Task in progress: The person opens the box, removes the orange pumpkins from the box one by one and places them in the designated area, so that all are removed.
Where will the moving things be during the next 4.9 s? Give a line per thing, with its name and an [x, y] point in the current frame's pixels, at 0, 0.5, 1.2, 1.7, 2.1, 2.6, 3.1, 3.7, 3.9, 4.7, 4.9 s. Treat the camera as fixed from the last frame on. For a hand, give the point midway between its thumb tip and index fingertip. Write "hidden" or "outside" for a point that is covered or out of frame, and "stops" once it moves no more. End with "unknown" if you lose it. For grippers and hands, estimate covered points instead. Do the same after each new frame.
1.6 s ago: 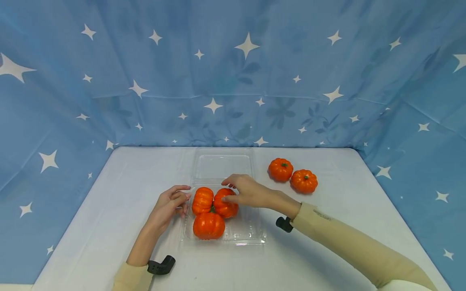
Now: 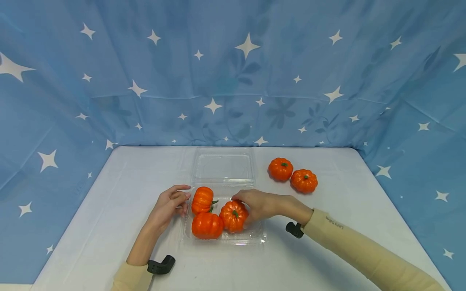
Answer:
small orange pumpkin: [234, 216] [233, 215] [240, 206] [254, 193] [271, 185] [283, 181] [280, 183] [275, 186] stops
right hand: [241, 215] [239, 216] [247, 206] [260, 195] [277, 187] [290, 181] [287, 185] [281, 187] [281, 188] [283, 184] [283, 182]

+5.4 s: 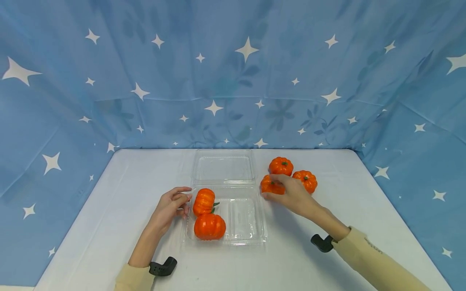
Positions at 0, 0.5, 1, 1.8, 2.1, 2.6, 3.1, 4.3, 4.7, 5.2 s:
small orange pumpkin: [210, 226] [210, 226] [210, 226] [210, 226] [210, 226] [208, 228] [212, 228] [230, 219] [235, 212] [244, 209]
right hand: [271, 186] [259, 195] [244, 205] [221, 219] [217, 223] [214, 230] [218, 229] [236, 219] [241, 213] [253, 212]

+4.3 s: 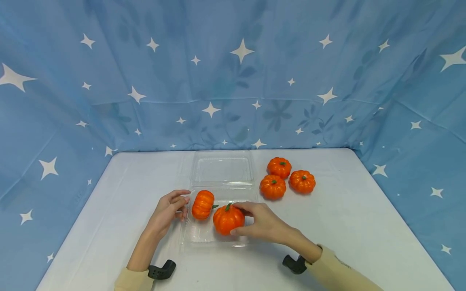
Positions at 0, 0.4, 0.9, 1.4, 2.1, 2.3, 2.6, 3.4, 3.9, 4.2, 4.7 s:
small orange pumpkin: [229, 220] [233, 213] [242, 210] [256, 202] [278, 202] [285, 201] [292, 200] stops
right hand: [235, 220] [239, 215] [251, 212] [266, 207] [288, 206] [294, 206] [302, 206] [306, 206] [304, 204] [304, 205] [303, 198]

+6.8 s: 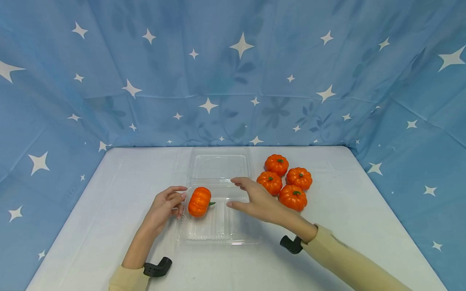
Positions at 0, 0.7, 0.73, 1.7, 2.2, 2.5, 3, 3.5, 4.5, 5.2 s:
small orange pumpkin: [199, 201] [199, 201] [199, 201] [196, 205] [197, 206] [201, 209] [205, 214] [207, 214] [228, 207] [260, 198]
right hand: [233, 192] [215, 195] [214, 195] [200, 201] [198, 203] [200, 206] [202, 215] [211, 214] [233, 206] [267, 200]

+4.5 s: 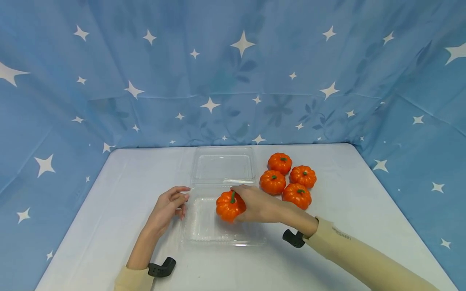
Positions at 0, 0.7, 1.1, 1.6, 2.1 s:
small orange pumpkin: [231, 206] [264, 198] [281, 200] [277, 210] [280, 208]
right hand: [236, 206] [270, 199] [286, 201] [280, 211] [285, 210]

